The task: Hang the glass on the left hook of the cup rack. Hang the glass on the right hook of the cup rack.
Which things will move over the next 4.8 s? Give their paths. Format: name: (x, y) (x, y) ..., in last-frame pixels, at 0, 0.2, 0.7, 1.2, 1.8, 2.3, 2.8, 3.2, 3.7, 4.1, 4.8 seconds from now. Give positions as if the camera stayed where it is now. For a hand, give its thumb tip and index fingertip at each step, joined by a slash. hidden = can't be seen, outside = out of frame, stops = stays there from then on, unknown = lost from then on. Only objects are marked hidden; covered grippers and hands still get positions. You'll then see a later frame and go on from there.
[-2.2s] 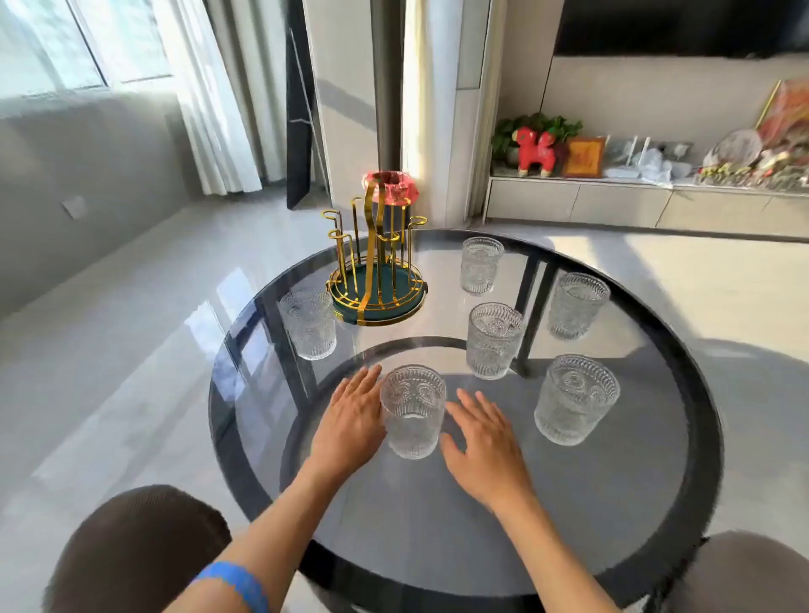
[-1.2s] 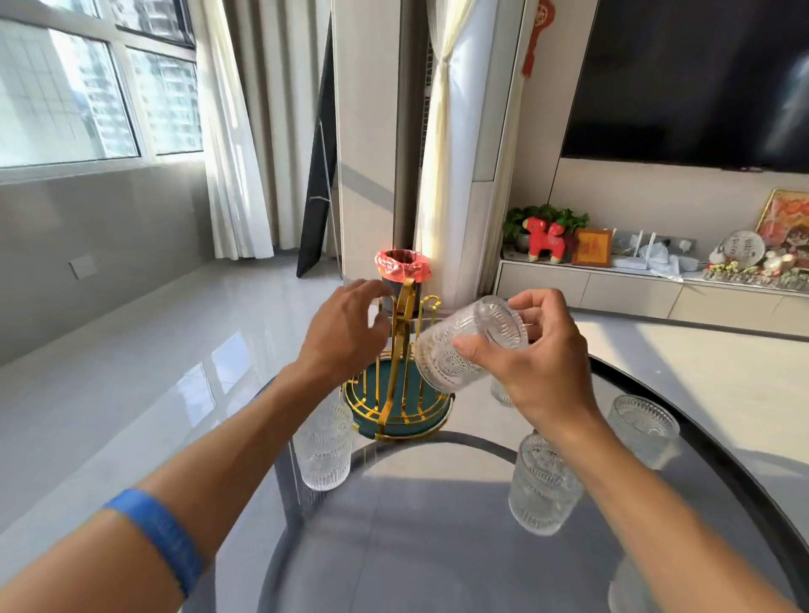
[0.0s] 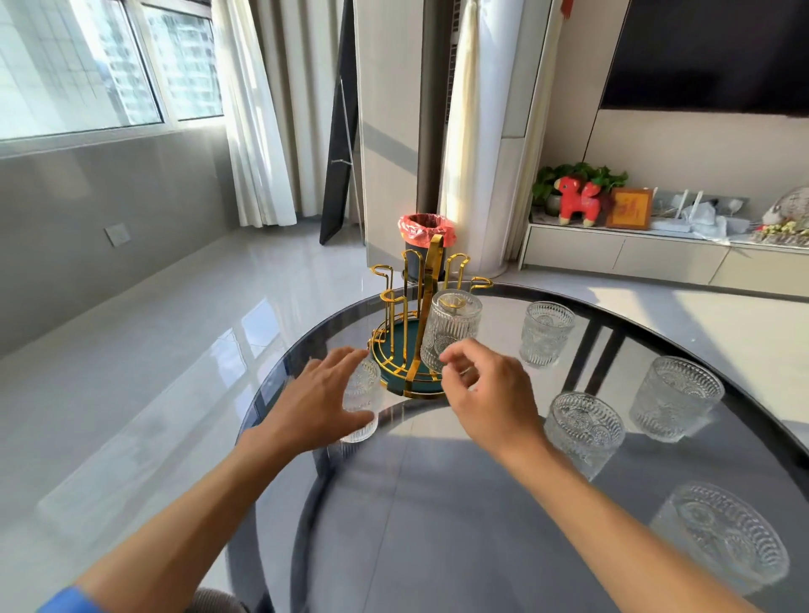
ribbed clear glass: (358, 402) (361, 395) (468, 325) (513, 254) (490, 304) stops
ribbed clear glass: (583, 435) (583, 435) (583, 435) (583, 435) (583, 435) (583, 435) (528, 421) (404, 309) (387, 293) (391, 320) (394, 323)
left hand: (383, 418)/(367, 349) (386, 419)/(369, 351) (486, 352)/(467, 298) (446, 251)/(439, 248) (442, 247)/(447, 234) (474, 305)/(461, 256) (487, 379)/(485, 393) (395, 276)/(376, 268) (416, 295)/(398, 266) (414, 316)/(401, 289) (556, 483)/(537, 403)
right hand: (450, 368)/(442, 366) (421, 402)/(423, 413) (495, 293)/(487, 302) (505, 251)/(526, 225) (481, 308)/(481, 272) (530, 371)/(544, 340) (522, 430)/(547, 385) (442, 293)/(443, 285) (448, 253)/(428, 255) (446, 264)/(425, 247) (641, 553)/(625, 459)

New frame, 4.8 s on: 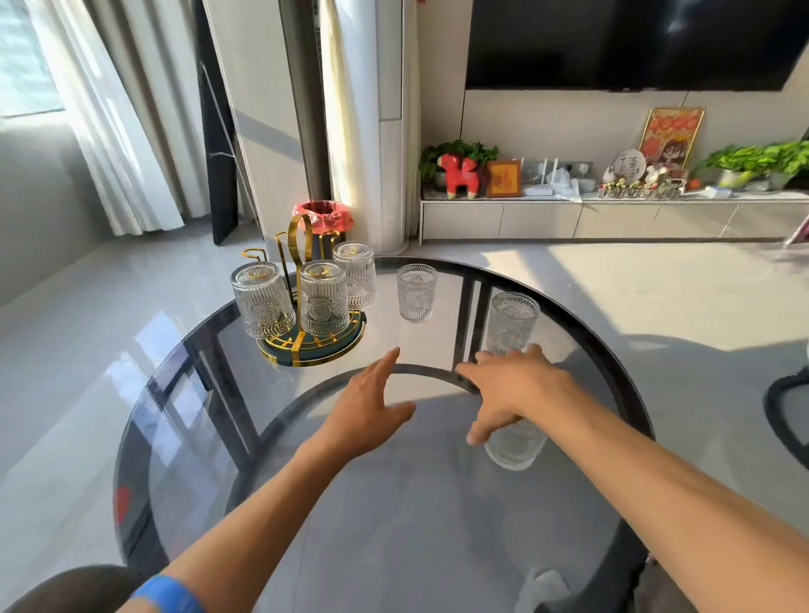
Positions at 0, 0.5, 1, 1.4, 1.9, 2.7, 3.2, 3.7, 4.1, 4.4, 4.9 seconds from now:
ribbed clear glass: (516, 437) (387, 359) (223, 212) (251, 246) (252, 258) stops
ribbed clear glass: (511, 324) (511, 324) (511, 324) (511, 324) (511, 324) (511, 324) (418, 230) (327, 201) (325, 239) (334, 236) (334, 236)
left hand: (413, 402)/(396, 345) (366, 330)/(370, 337) (239, 207)/(197, 175) (266, 248)/(252, 221) (266, 235)/(249, 212) (405, 397)/(400, 368) (305, 238)/(311, 224) (286, 228)/(298, 218) (283, 220)/(298, 221) (293, 236)/(298, 218) (396, 376)/(391, 345)
right hand: (470, 435)/(464, 373) (367, 347)/(385, 326) (289, 233)/(294, 208) (292, 232)/(292, 214) (307, 233)/(304, 216) (491, 346)/(526, 321) (417, 234)/(450, 217) (321, 211)/(334, 181) (325, 248)/(327, 228) (335, 225)/(339, 225) (414, 315)/(445, 287)

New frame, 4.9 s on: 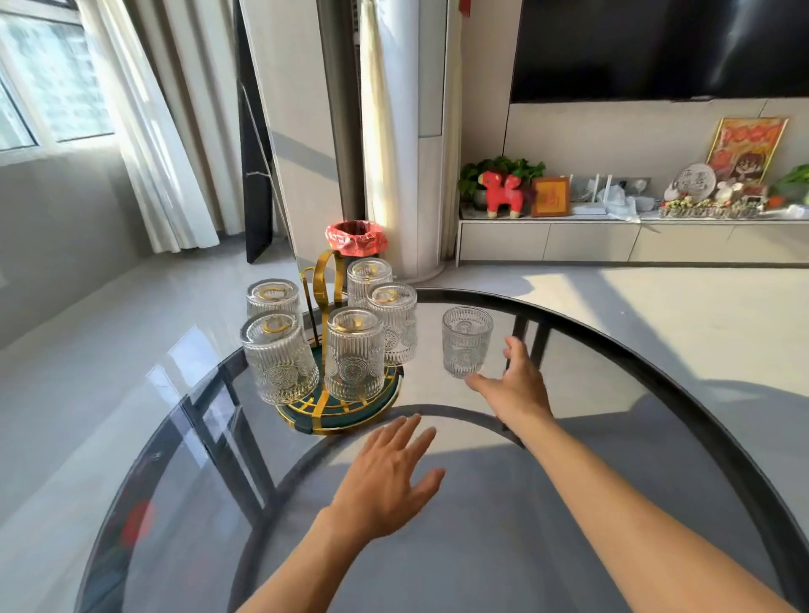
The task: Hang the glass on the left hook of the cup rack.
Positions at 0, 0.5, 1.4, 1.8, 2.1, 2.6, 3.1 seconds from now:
ribbed clear glass: (465, 341) (465, 344) (276, 290) (251, 214) (300, 254) (309, 293) (300, 292)
left hand: (444, 464)/(436, 416) (443, 467)/(434, 421) (238, 279)/(248, 261) (273, 208)/(244, 168) (317, 253)/(316, 217) (322, 288)/(311, 249) (304, 301)/(290, 271)
right hand: (465, 375)/(503, 339) (443, 365)/(480, 343) (366, 287)/(368, 267) (311, 285)/(308, 253) (310, 291)/(303, 255) (316, 297)/(309, 257) (319, 305)/(310, 259)

